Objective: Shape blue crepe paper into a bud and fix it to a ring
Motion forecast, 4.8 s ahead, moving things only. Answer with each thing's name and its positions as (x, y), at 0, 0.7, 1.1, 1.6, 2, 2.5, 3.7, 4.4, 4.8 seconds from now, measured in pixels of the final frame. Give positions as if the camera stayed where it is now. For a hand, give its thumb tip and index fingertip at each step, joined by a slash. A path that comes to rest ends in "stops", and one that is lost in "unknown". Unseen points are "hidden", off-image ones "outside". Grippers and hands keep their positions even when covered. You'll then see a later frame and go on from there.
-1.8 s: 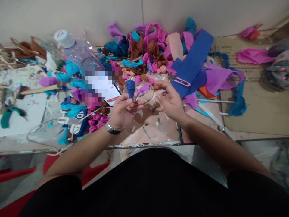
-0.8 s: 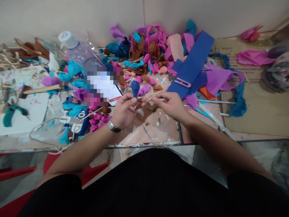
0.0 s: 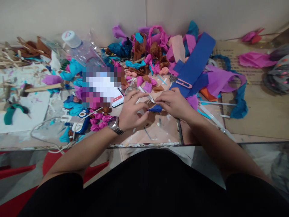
blue crepe paper bud: (156, 109) (155, 111) (156, 115) (157, 118) (152, 110) (151, 104) (155, 124) (140, 88) (151, 98)
small pale ring: (151, 104) (149, 102) (147, 107) (148, 109) (152, 108) stops
large whitish ring: hidden hidden hidden hidden hidden (138, 95) (151, 103) (172, 92) (173, 91)
thin bamboo ring: (131, 93) (131, 93) (131, 93) (131, 93) (131, 93) (131, 93) (131, 93) (153, 87) (153, 86)
purple crepe paper scrap: (147, 88) (147, 88) (147, 88) (147, 88) (147, 88) (147, 88) (147, 88) (167, 80) (168, 79)
left hand: (149, 114)/(149, 111) (148, 115)/(148, 113) (150, 117)/(149, 117) (150, 118)/(150, 117) (145, 114)/(145, 113) (141, 109)/(142, 107) (149, 122)/(152, 119) (141, 99)/(139, 100) (149, 108)/(149, 111)
right hand: (156, 102)/(154, 104) (155, 106)/(153, 107) (156, 108)/(152, 109) (154, 112)/(152, 111) (161, 105)/(162, 106) (167, 93)/(169, 92) (157, 101)/(157, 102) (168, 87)/(171, 89) (154, 114)/(155, 112)

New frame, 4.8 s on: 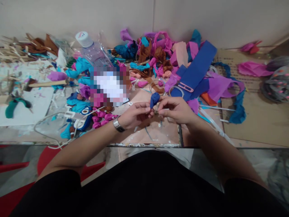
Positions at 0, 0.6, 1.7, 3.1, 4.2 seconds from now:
blue crepe paper bud: (154, 99) (154, 99) (148, 98) (158, 104) (162, 106)
left hand: (152, 109)/(152, 111) (154, 108)/(154, 112) (153, 108)/(149, 113) (155, 113)/(154, 116) (158, 113)/(156, 117)
right hand: (157, 114)/(158, 113) (155, 109)/(153, 106) (156, 103)/(158, 109) (151, 110)/(156, 110) (152, 113)/(156, 112)

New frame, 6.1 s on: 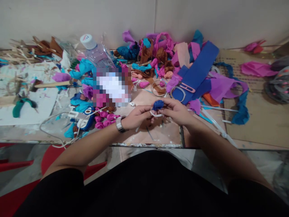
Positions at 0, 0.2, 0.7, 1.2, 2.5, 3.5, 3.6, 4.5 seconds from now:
blue crepe paper bud: (158, 105) (152, 96) (152, 98) (160, 111) (162, 112) (161, 109) (162, 109) (151, 100)
white paper strip: (156, 115) (165, 111) (159, 105) (165, 124) (168, 125) (166, 123) (166, 123) (158, 108)
left hand: (157, 112)/(155, 117) (152, 104)/(154, 109) (153, 107)/(151, 115) (159, 118)/(153, 125) (159, 120)/(155, 124) (156, 117)/(152, 119) (156, 116)/(151, 119) (156, 111)/(158, 114)
right hand: (157, 112)/(155, 106) (160, 109)/(161, 100) (157, 107)/(156, 93) (156, 118)/(154, 111) (158, 119)/(155, 112) (157, 116)/(154, 109) (156, 116)/(153, 109) (158, 105)/(158, 100)

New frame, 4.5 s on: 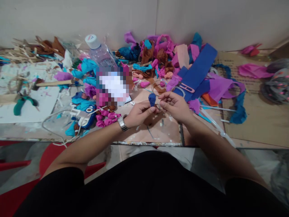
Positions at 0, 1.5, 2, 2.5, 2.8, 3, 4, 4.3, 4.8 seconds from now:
blue crepe paper bud: (152, 99) (159, 101) (159, 102) (158, 101) (160, 105) (159, 102) (156, 100) stops
white paper strip: (158, 107) (152, 106) (154, 109) (151, 108) (154, 106) (154, 107) hidden hidden (154, 104)
left hand: (157, 109)/(159, 112) (158, 111)/(156, 106) (157, 109)/(152, 105) (156, 107)/(151, 104) (156, 108)/(153, 107) (154, 107)/(153, 107) (155, 108)/(153, 107) (155, 107)/(152, 106) (157, 108)/(147, 105)
right hand: (158, 103)/(159, 99) (154, 107)/(154, 106) (154, 108)/(154, 108) (152, 109)/(152, 105) (151, 110)/(152, 101) (153, 108)/(152, 101) (155, 105)/(160, 104) (153, 106)/(157, 105) (156, 104)/(160, 104)

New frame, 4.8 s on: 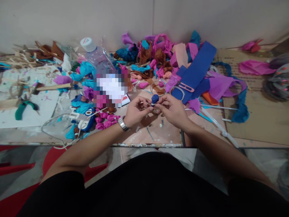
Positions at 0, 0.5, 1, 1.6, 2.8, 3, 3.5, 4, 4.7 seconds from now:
blue crepe paper bud: (155, 99) (155, 101) (153, 104) (150, 101) (156, 102) (155, 101) (158, 104) (157, 104) (153, 102)
left hand: (155, 109)/(146, 106) (156, 110)/(149, 103) (156, 109)/(154, 106) (155, 108)/(151, 104) (152, 104)/(151, 102) (151, 103)/(150, 100) (154, 105)/(152, 103) (155, 107)/(153, 104) (156, 110)/(151, 102)
right hand: (155, 105)/(159, 105) (155, 107)/(159, 104) (155, 109)/(158, 106) (155, 106)/(154, 109) (158, 105)/(153, 107) (157, 106)/(153, 107) (151, 110)/(151, 101) (154, 107)/(154, 107) (154, 105)/(152, 108)

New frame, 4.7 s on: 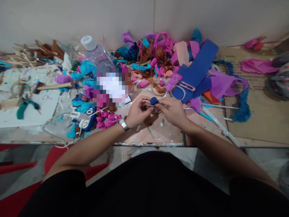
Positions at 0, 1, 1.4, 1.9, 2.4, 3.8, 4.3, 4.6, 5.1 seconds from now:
blue crepe paper bud: (154, 101) (149, 99) (149, 99) (149, 96) (149, 96) (156, 103) stops
white paper strip: hidden (154, 106) (156, 104) (158, 102) (155, 104) (149, 111) stops
left hand: (157, 109)/(152, 101) (158, 107)/(152, 102) (157, 107)/(151, 105) (155, 105)/(149, 106) (155, 104)/(149, 106) (159, 113)/(155, 113) (155, 114)/(155, 111) (158, 113)/(154, 112) (156, 113)/(152, 112)
right hand: (155, 104)/(153, 107) (155, 107)/(151, 106) (157, 103)/(154, 106) (157, 103)/(155, 101) (155, 105)/(154, 104) (153, 109)/(149, 109) (149, 112)/(147, 109) (145, 119)/(146, 109) (145, 119)/(147, 110)

